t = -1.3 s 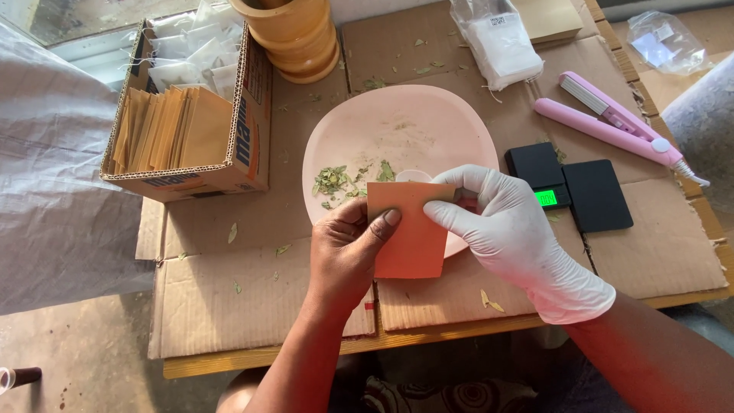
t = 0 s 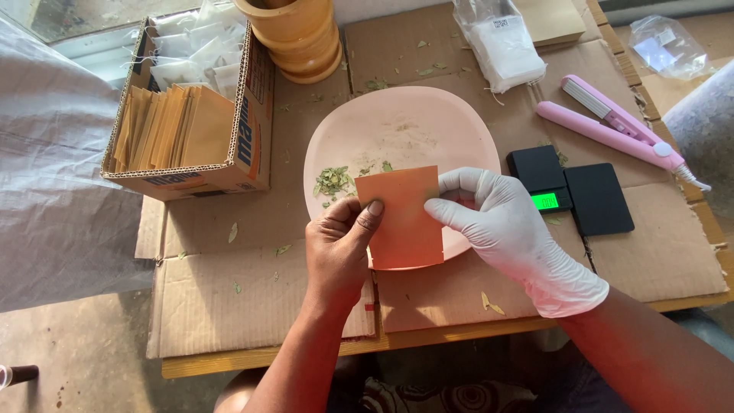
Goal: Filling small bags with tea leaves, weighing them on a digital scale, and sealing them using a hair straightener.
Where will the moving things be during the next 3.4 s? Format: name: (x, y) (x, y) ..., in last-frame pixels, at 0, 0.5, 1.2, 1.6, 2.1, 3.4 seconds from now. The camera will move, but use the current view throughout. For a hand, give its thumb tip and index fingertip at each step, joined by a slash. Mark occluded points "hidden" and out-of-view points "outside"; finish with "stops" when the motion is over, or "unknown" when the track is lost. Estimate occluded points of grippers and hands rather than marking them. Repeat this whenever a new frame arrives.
right hand: (427, 203)/(425, 190) (429, 200)/(429, 186) (425, 201)/(426, 186) (425, 199)/(425, 185) (426, 199)/(426, 183) (593, 131)/(617, 137)

